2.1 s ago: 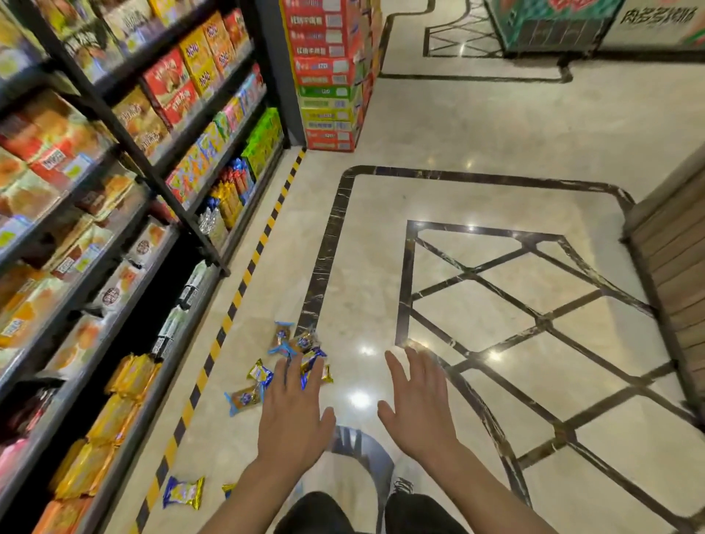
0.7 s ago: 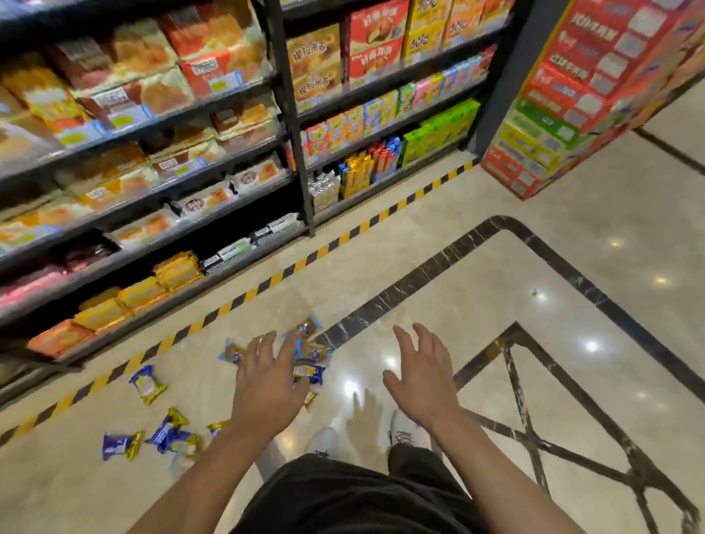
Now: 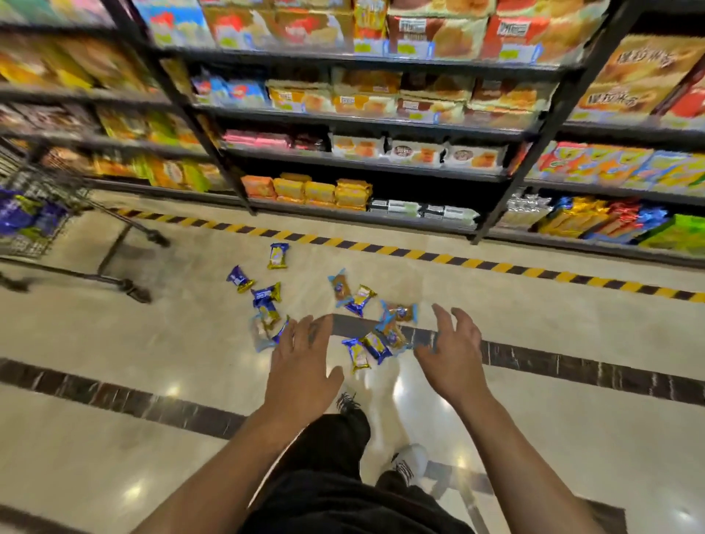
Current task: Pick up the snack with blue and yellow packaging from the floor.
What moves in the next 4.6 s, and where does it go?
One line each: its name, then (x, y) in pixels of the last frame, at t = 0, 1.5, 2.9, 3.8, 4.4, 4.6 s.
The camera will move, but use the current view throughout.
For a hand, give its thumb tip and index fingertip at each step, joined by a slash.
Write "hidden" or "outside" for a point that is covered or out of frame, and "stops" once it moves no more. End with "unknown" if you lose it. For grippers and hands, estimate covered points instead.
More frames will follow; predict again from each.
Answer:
blue and yellow snack packet: (357, 353) (354, 348) (339, 352) (208, 348) (68, 388) (6, 390)
blue and yellow snack packet: (377, 346) (377, 346) (366, 327) (246, 290) (82, 328) (4, 322)
left hand: (338, 360)/(324, 311) (362, 347)/(353, 329) (340, 352)/(323, 335) (192, 356)/(151, 339) (22, 401)/outside outside
right hand: (420, 344)/(438, 306) (376, 341)/(376, 320) (362, 334)/(361, 309) (237, 303)/(231, 255) (74, 348)/(57, 292) outside

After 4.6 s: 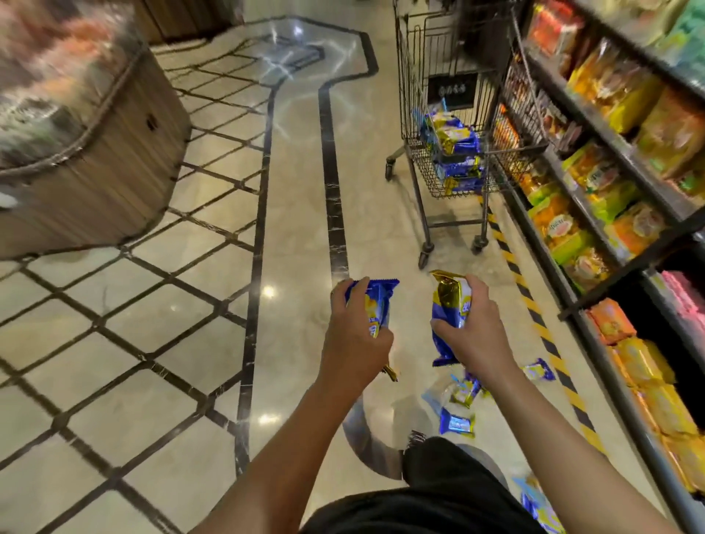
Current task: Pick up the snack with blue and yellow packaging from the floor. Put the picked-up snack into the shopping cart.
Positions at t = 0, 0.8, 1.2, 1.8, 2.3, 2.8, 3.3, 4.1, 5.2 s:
blue and yellow snack packet: (377, 315) (358, 172) (323, 115) (342, 70) (374, 42) (390, 19) (397, 4) (441, 25) (428, 97)
blue and yellow snack packet: (448, 315) (402, 164) (376, 122) (385, 84) (409, 53) (424, 40) (430, 24) (444, 57) (432, 97)
left hand: (386, 328)/(368, 279) (367, 189)/(350, 156) (332, 133)/(324, 108) (347, 88)/(343, 65) (377, 58)/(372, 36) (391, 37)/(394, 21) (398, 24)/(403, 9) (436, 37)/(447, 31) (424, 101)/(436, 100)
right hand: (433, 320)/(465, 273) (390, 170)/(411, 133) (367, 129)/(391, 97) (377, 89)/(399, 67) (402, 59)/(420, 40) (418, 49)/(440, 35) (425, 32)/(451, 24) (440, 60)/(461, 64) (425, 97)/(444, 107)

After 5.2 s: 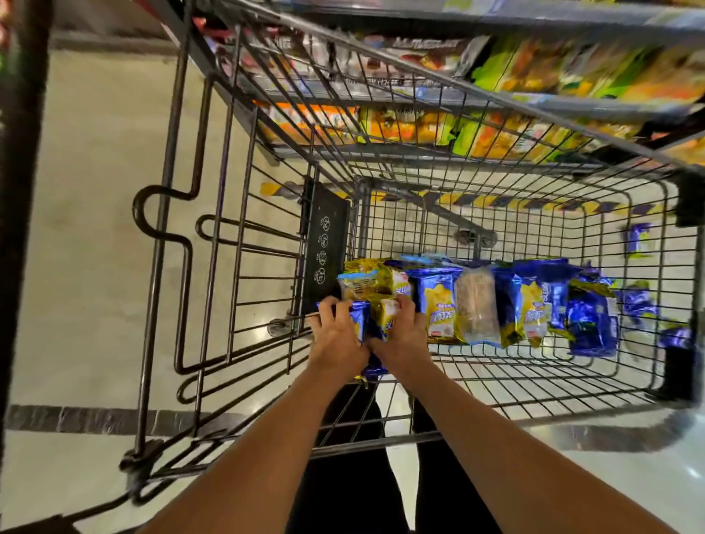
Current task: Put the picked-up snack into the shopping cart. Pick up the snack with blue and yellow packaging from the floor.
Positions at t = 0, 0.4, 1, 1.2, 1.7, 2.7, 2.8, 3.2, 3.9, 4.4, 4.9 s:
blue and yellow snack packet: (355, 328) (353, 332) (364, 375) (364, 375) (364, 375) hidden hidden hidden hidden hidden hidden
blue and yellow snack packet: (383, 328) (386, 330) (396, 344) (396, 344) (396, 344) hidden hidden hidden hidden hidden hidden
left hand: (368, 341)/(347, 299) (363, 344)/(347, 294) (395, 320)/(379, 262) (468, 307)/(475, 229) outside outside outside outside outside outside outside
right hand: (367, 341)/(400, 295) (375, 343)/(406, 297) (488, 315)/(534, 271) (593, 359)/(643, 303) outside outside outside outside outside outside outside

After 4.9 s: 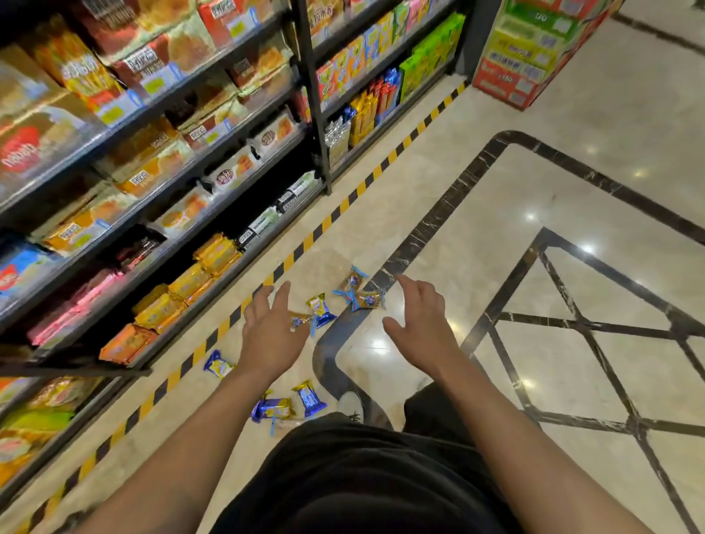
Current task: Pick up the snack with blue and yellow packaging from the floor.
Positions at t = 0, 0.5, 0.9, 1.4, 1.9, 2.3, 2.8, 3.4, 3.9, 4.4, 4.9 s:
bread in clear and light-blue wrapper: (367, 299) (367, 299) (367, 299) (367, 299) (367, 299) (367, 299) (367, 299) (367, 299) (360, 300) (369, 300) (380, 269)
bread in clear and light-blue wrapper: (352, 283) (352, 283) (352, 283) (352, 283) (352, 283) (352, 283) (352, 283) (352, 283) (346, 288) (343, 272) (341, 233)
left hand: (304, 321)/(283, 282) (344, 255)/(312, 230) (353, 207)/(314, 188) (324, 177)/(287, 167) (332, 166)/(295, 185) (373, 184)/(344, 209) (378, 243)/(354, 258) (365, 282)/(350, 299) (367, 291)/(351, 306) (376, 296)/(360, 313) (388, 259)/(368, 294)
right hand: (387, 315)/(399, 273) (423, 223)/(419, 188) (437, 168)/(426, 139) (390, 141)/(373, 117) (347, 139)/(316, 130) (359, 156)/(328, 155) (368, 217)/(341, 219) (360, 276)/(338, 280) (356, 292)/(338, 295) (352, 273)/(330, 276) (355, 235)/(317, 237)

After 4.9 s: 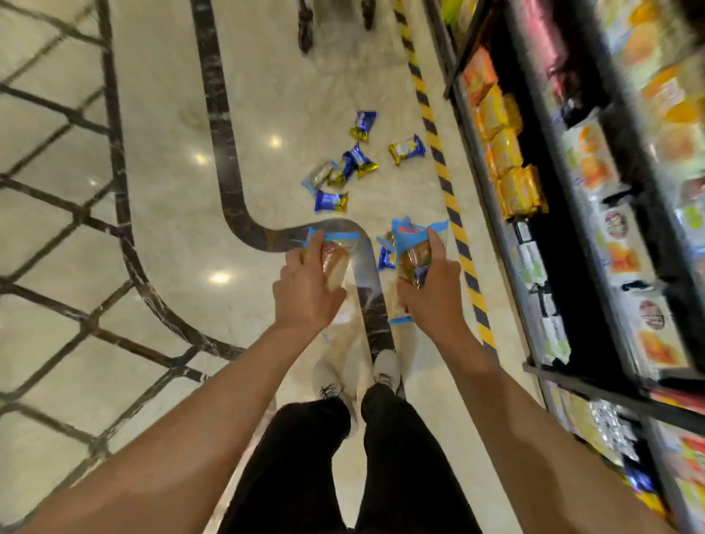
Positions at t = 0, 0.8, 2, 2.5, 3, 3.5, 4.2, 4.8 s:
bread in clear and light-blue wrapper: (332, 264) (104, 141) outside outside outside outside outside outside
bread in clear and light-blue wrapper: (414, 262) (236, 91) outside outside outside outside outside outside
left hand: (340, 288)/(316, 230) (150, 163)/(55, 85) outside outside outside outside outside outside
right hand: (396, 272)/(427, 228) (208, 115)/outside outside outside outside outside outside outside

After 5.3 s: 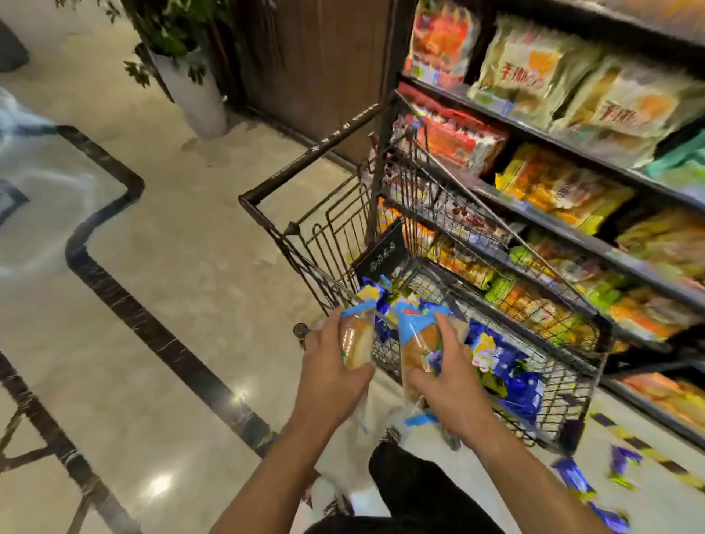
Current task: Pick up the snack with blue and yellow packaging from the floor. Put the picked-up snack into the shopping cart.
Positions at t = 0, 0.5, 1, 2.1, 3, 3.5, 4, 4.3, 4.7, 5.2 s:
bread in clear and light-blue wrapper: (357, 347) (434, 270) (432, 282) (426, 308) (428, 317) (428, 317) (428, 317) hidden hidden hidden
bread in clear and light-blue wrapper: (422, 355) (481, 294) (472, 305) (448, 328) (450, 340) (450, 340) (450, 340) (450, 340) hidden hidden
left hand: (371, 363)/(338, 306) (441, 286)/(421, 235) (438, 298)/(428, 260) (437, 317)/(426, 285) (474, 278)/(480, 240) (582, 357)/(614, 304) outside outside outside outside
right hand: (408, 366)/(435, 309) (462, 300)/(494, 260) (460, 304)/(493, 283) (434, 322)/(467, 314) (513, 298)/(539, 305) (624, 407)/(679, 411) outside outside outside outside

